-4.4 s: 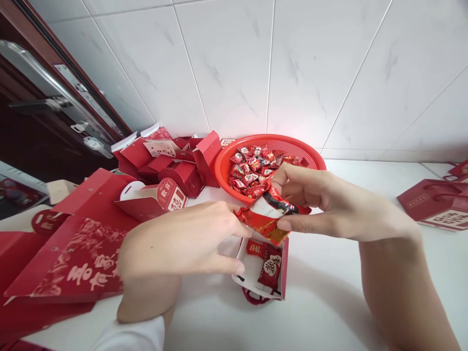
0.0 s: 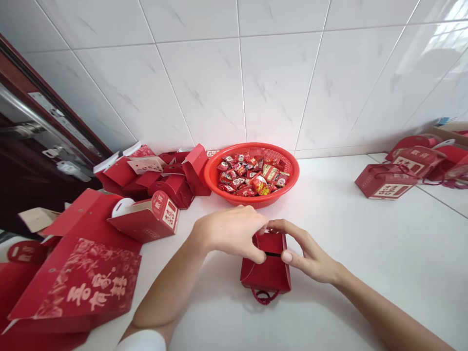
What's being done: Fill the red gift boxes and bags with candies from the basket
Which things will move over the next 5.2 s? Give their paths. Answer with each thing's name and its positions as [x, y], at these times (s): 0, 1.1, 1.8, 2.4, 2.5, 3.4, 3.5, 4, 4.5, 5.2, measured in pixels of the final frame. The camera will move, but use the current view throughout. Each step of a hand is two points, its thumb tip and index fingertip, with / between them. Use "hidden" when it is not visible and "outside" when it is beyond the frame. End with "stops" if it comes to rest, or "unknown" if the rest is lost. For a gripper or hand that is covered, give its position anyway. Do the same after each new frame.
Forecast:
red gift box with cord handles: [265, 263] [277, 245] [277, 249] [274, 248] [275, 251] [290, 279] [291, 286] hidden hidden hidden
left hand: [261, 260]/[256, 243] [274, 230]/[264, 216] [274, 228]/[266, 232] [264, 227]/[259, 230] [268, 222]/[259, 228] [295, 207]/[282, 212] [295, 200]/[282, 211] [294, 190]/[289, 198] [292, 181]/[288, 189] [304, 205]/[315, 208]
right hand: [282, 255]/[264, 233] [301, 220]/[301, 205] [284, 277]/[286, 273] [293, 250]/[286, 259] [294, 244]/[288, 250] [289, 194]/[289, 184] [287, 189]/[288, 180] [289, 180]/[290, 172] [292, 173]/[310, 177] [305, 198]/[300, 189]

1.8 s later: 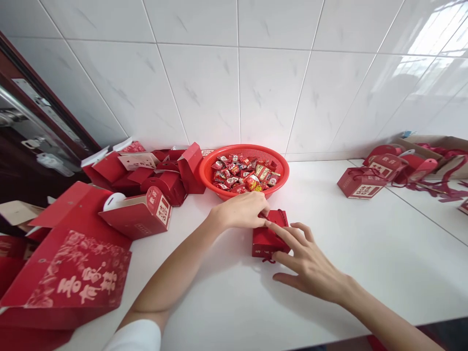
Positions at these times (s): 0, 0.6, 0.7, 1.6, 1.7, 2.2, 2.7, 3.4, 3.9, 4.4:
red gift box with cord handles: [269, 237] [267, 233] [269, 235] [282, 235] [283, 236] [285, 228] hidden [310, 240] [310, 238] [343, 182]
left hand: [265, 222]/[258, 226] [257, 220]/[252, 224] [260, 216]/[252, 221] [285, 201]/[273, 205] [285, 194]/[274, 204] [285, 185]/[280, 193] [283, 176]/[279, 184] [293, 199]/[302, 202] [290, 205]/[300, 192] [291, 209]/[294, 197]
right hand: [275, 266]/[276, 262] [283, 241]/[277, 250] [283, 235]/[278, 241] [280, 189]/[280, 180] [279, 185]/[279, 177] [281, 177]/[281, 169] [283, 170]/[298, 174] [294, 193]/[290, 185] [296, 190]/[294, 183] [332, 161]/[332, 156]

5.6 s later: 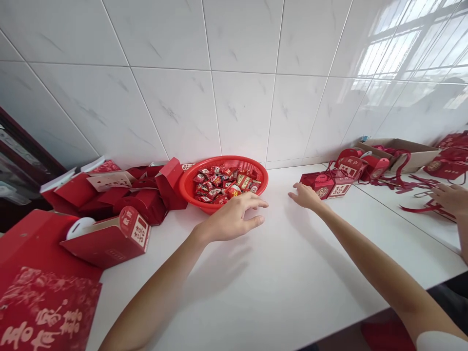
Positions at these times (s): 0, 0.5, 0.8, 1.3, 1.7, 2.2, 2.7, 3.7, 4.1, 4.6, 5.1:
red floral paper gift bag: [45, 307] [45, 307] [45, 307] [16, 336] [70, 321] [231, 241] [245, 236] [232, 242] stops
bunch of red and gold wrapped candies: hidden hidden hidden hidden hidden [234, 194] [234, 194] [234, 194] [235, 196] [235, 178] [233, 161]
left hand: [265, 218]/[269, 208] [265, 222]/[271, 210] [236, 211]/[243, 202] outside [63, 297]/[49, 305] [223, 219]/[212, 240] [244, 230]/[244, 240] [221, 184]/[221, 188] [237, 188]/[225, 197] [231, 170]/[226, 176] [221, 161]/[215, 171]
right hand: [292, 192]/[293, 187] [304, 191]/[303, 188] [260, 231]/[260, 236] [247, 283]/[249, 297] [245, 281]/[244, 292] [248, 264]/[251, 263] [251, 253]/[250, 247] [257, 231]/[252, 236] [256, 226]/[254, 237] [262, 194]/[261, 195] [242, 152]/[248, 160]

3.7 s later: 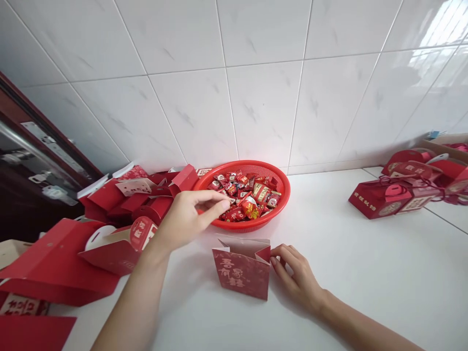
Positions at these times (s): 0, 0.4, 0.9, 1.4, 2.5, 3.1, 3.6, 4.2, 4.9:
bunch of red and gold wrapped candies: [249, 207] [250, 210] [250, 191] [247, 174] [263, 177] [264, 181] [263, 182] [262, 182] [253, 185]
left hand: [230, 204]/[232, 207] [252, 201]/[239, 211] [245, 183]/[240, 189] [231, 176]/[225, 185] [229, 199]/[230, 199] [225, 195]/[229, 189] [222, 204]/[233, 201] [239, 194]/[240, 187] [247, 183]/[243, 188]
right hand: [275, 258]/[268, 264] [274, 253]/[271, 264] [282, 217]/[281, 216] [256, 165]/[265, 173] [260, 170]/[263, 171] [264, 172]/[267, 172] [263, 173]/[267, 174] [258, 172]/[260, 174] [243, 186]/[245, 182]

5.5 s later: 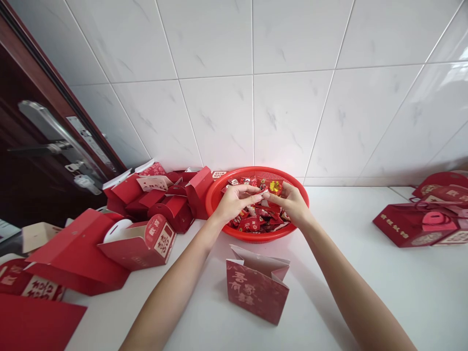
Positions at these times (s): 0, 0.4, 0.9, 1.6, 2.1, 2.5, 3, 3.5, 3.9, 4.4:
left hand: [265, 197]/[263, 192] [240, 215]/[250, 216] [244, 203]/[250, 203] [255, 188]/[259, 186] [262, 194]/[262, 188] [253, 186]/[257, 183] [227, 221]/[238, 213] [234, 231]/[247, 207] [240, 229]/[245, 227] [238, 207]/[247, 201]
right hand: [263, 192]/[265, 188] [268, 188]/[271, 184] [267, 189]/[273, 184] [264, 194]/[265, 189] [263, 195]/[264, 190] [268, 189]/[272, 185] stops

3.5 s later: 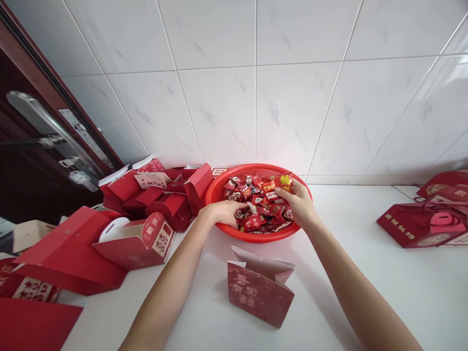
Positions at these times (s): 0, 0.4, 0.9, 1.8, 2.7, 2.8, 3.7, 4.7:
red floral paper gift bag: [260, 289] [260, 289] [260, 289] [260, 289] [259, 293] [271, 307] [264, 272] [267, 274]
bunch of red and gold wrapped candies: [278, 187] [278, 187] [278, 186] [271, 185] [275, 230] [250, 263] [266, 251] [265, 257]
left hand: [235, 230]/[248, 205] [241, 228]/[246, 225] [239, 206]/[248, 199] [263, 191]/[262, 179] [245, 254]/[242, 264] [252, 270]/[247, 278] [259, 284]/[265, 243] [254, 287]/[258, 258]
right hand: [273, 186]/[276, 183] [273, 186]/[276, 182] [273, 185]/[276, 180] [269, 186]/[270, 181] [276, 240]/[266, 215] [258, 270]/[255, 244] [282, 246]/[265, 253] [274, 259]/[261, 261]

